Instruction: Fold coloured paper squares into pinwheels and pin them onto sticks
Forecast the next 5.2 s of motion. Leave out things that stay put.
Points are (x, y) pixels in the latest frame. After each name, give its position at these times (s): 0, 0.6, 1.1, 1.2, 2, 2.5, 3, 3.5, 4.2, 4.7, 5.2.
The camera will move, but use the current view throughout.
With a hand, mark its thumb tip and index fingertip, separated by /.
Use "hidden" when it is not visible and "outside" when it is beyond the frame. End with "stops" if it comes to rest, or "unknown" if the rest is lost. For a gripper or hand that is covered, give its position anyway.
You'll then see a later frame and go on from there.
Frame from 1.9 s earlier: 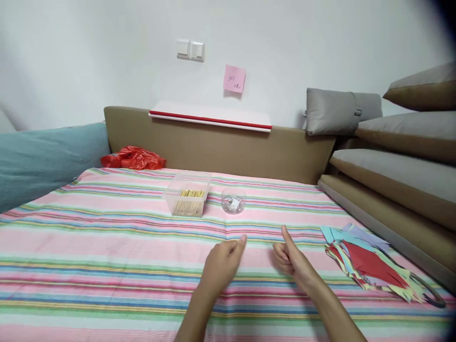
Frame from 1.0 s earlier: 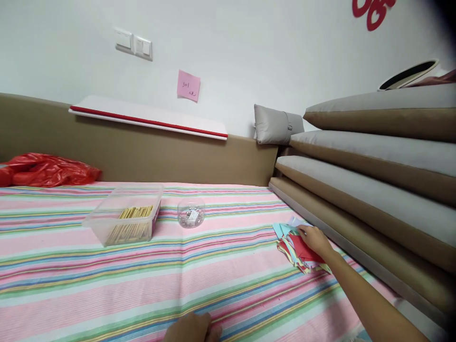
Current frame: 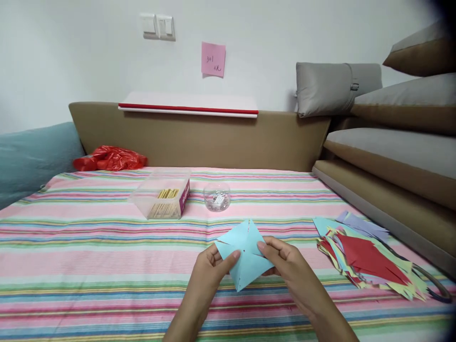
light blue paper square (pinwheel): (244, 253) (234, 256) (229, 249) (228, 249) (236, 245) (236, 251) (240, 271) (244, 247) (223, 242) (229, 244) (235, 247)
left hand: (242, 249)/(241, 246) (237, 253)/(237, 253) (231, 248)/(232, 246) (231, 248)/(231, 250) (239, 253)/(236, 266) (239, 256)/(234, 250) (242, 274)/(235, 238) (245, 252)/(246, 259) (224, 240)/(220, 254) (233, 246)/(228, 259) (239, 250)/(235, 261)
right hand: (259, 241)/(248, 244) (253, 244)/(244, 237) (236, 274)/(229, 272) (236, 271)/(231, 271) (241, 256)/(241, 261) (255, 247)/(256, 238) (243, 266)/(241, 273) (251, 246)/(250, 241) (243, 265)/(232, 262) (241, 260)/(239, 260) (243, 254)/(242, 256)

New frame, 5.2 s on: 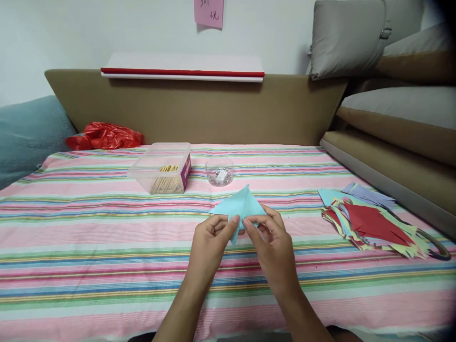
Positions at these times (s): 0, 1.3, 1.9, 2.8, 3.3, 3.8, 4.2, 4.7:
light blue paper square (pinwheel): (239, 211) (248, 226) (253, 211) (228, 209) (235, 212) (244, 215) stops
left hand: (242, 217)/(238, 228) (247, 229)/(243, 236) (249, 218)/(243, 218) (225, 206)/(227, 212) (234, 212)/(232, 221) (243, 217)/(241, 229) stops
right hand: (247, 221)/(245, 223) (248, 230)/(243, 229) (253, 213)/(247, 208) (254, 225)/(250, 213) (248, 229)/(244, 231) (249, 222)/(249, 228) (250, 220)/(250, 228) (251, 219)/(255, 223)

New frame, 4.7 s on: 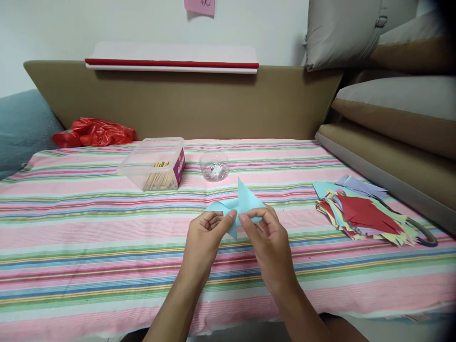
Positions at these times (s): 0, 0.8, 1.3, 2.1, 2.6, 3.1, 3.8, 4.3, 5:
light blue paper square (pinwheel): (238, 209) (245, 231) (248, 212) (224, 207) (226, 211) (232, 212) (238, 212) (241, 212) (220, 200)
left hand: (237, 212)/(234, 220) (245, 229)/(233, 242) (245, 213)/(245, 211) (222, 200)/(226, 210) (224, 204)/(225, 216) (234, 211)/(234, 222) (241, 213)/(238, 222) (243, 217)/(241, 223) (222, 198)/(222, 204)
right hand: (243, 213)/(248, 217) (243, 230)/(239, 228) (250, 210)/(244, 205) (262, 214)/(264, 201) (247, 230)/(239, 234) (246, 222)/(245, 224) (247, 215)/(249, 221) (249, 215)/(253, 222) (237, 219)/(237, 213)

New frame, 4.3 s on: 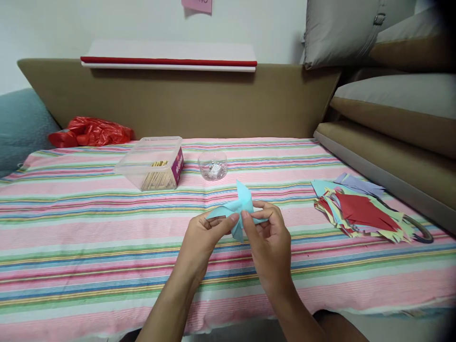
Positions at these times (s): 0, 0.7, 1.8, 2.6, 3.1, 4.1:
light blue paper square (pinwheel): (239, 211) (217, 199) (165, 226) (153, 227) (155, 227) (155, 219)
left hand: (241, 216)/(239, 222) (219, 197)/(219, 203) (157, 227)/(158, 242) (144, 232)/(142, 246) (145, 231)/(143, 246) (150, 215)/(149, 236)
right hand: (246, 213)/(251, 220) (234, 217)/(234, 211) (185, 172)/(190, 177) (180, 146)/(185, 141) (208, 167)/(212, 164) (227, 178)/(228, 180)

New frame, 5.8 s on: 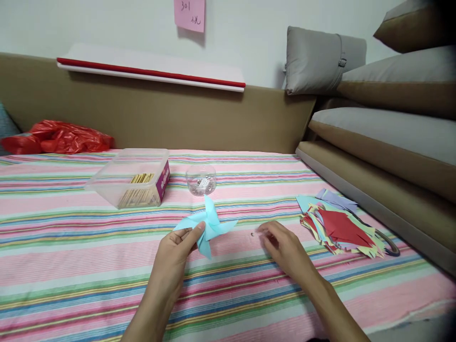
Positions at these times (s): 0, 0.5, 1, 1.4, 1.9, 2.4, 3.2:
light blue paper square (pinwheel): (207, 225) (212, 225) (217, 226) (229, 231) (235, 231) (236, 232) (241, 233)
silver thumbtack: (252, 234) (256, 231) (262, 227) (237, 240) (239, 242) (240, 241) (242, 239)
left hand: (209, 225)/(210, 230) (212, 224)/(214, 231) (220, 229)/(211, 247) (232, 233)/(225, 250) (237, 237)/(233, 243) (238, 239)/(238, 238) (237, 244)/(241, 239)
right hand: (266, 237)/(257, 233) (269, 256)/(248, 235) (266, 231)/(262, 229) (241, 242)/(235, 245) (246, 243)/(239, 245) (245, 243)/(240, 248) (247, 242)/(245, 245)

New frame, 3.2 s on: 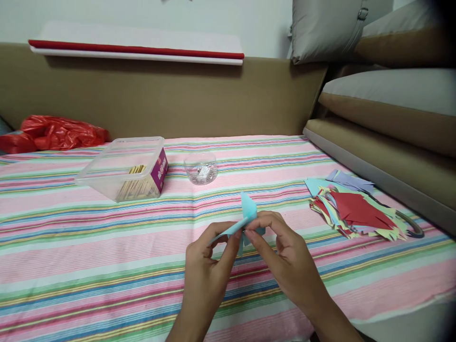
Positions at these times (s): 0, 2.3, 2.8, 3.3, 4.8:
light blue paper square (pinwheel): (243, 222) (207, 271) (213, 264) (219, 257) (276, 261)
silver thumbtack: (244, 229) hidden hidden hidden (275, 246)
left hand: (239, 234)/(243, 229) (147, 167)/(136, 170) (145, 170)/(138, 170) unknown
right hand: (250, 231)/(248, 235) (216, 274)/(207, 274) (226, 264)/(216, 264) (229, 256)/(222, 258) (279, 250)/(278, 251)

